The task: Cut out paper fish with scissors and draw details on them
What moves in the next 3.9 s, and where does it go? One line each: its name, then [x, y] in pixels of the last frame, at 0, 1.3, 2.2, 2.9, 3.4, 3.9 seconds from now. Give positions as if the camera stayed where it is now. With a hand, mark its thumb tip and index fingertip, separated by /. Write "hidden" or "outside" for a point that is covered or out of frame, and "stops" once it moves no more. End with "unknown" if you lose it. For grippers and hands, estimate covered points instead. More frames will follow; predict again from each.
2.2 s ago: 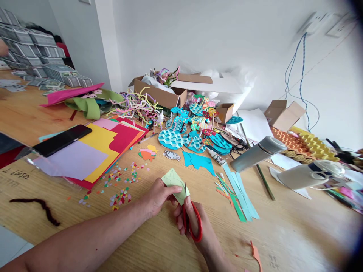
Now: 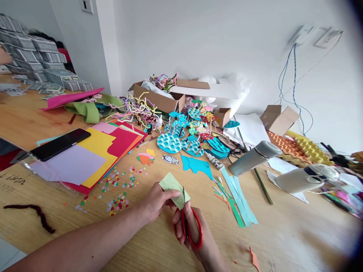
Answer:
right hand: [186, 201]/[172, 222] [182, 203]/[174, 226] [179, 203]/[174, 224] stops

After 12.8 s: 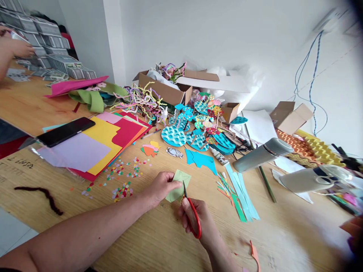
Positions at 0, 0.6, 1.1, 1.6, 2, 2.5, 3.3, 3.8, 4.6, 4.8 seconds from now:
light green paper piece: [179, 185] [179, 186] [179, 186] [179, 188] [179, 187] [179, 188] [179, 190] [179, 189] [183, 186] [185, 189]
right hand: [181, 197]/[179, 216] [181, 196]/[179, 217] [181, 196]/[180, 217] [181, 196]/[179, 217] [182, 196]/[179, 216] [181, 197]/[178, 216] [181, 197]/[179, 217] [181, 198]/[179, 218] [186, 206]/[179, 215] [179, 212]/[180, 218]

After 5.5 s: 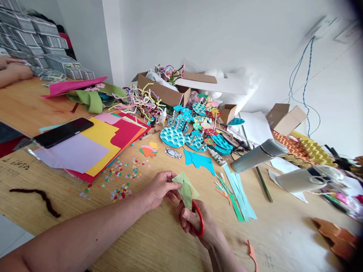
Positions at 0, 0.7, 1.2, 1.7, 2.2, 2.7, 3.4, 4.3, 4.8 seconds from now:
light green paper piece: [186, 190] [188, 192] [188, 194] [190, 196] stops
red-handled scissors: [191, 212] [191, 213] [192, 215] [192, 217] [192, 218] [192, 218] [194, 218] [195, 220] [194, 220]
left hand: [185, 185]/[181, 183] [187, 186]/[183, 186] [186, 187]/[184, 189] [187, 188]/[184, 191] stops

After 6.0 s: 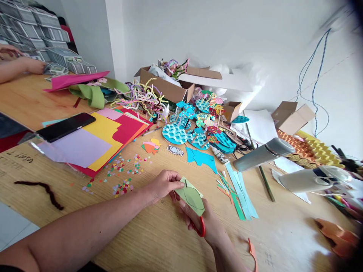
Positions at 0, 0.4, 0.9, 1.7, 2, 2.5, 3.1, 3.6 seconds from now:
right hand: [178, 202]/[181, 206] [178, 200]/[180, 209] [177, 203]/[182, 209] [174, 208]/[181, 213] [174, 208]/[181, 215] [173, 209]/[181, 219] [173, 210]/[185, 218] [176, 206]/[186, 214]

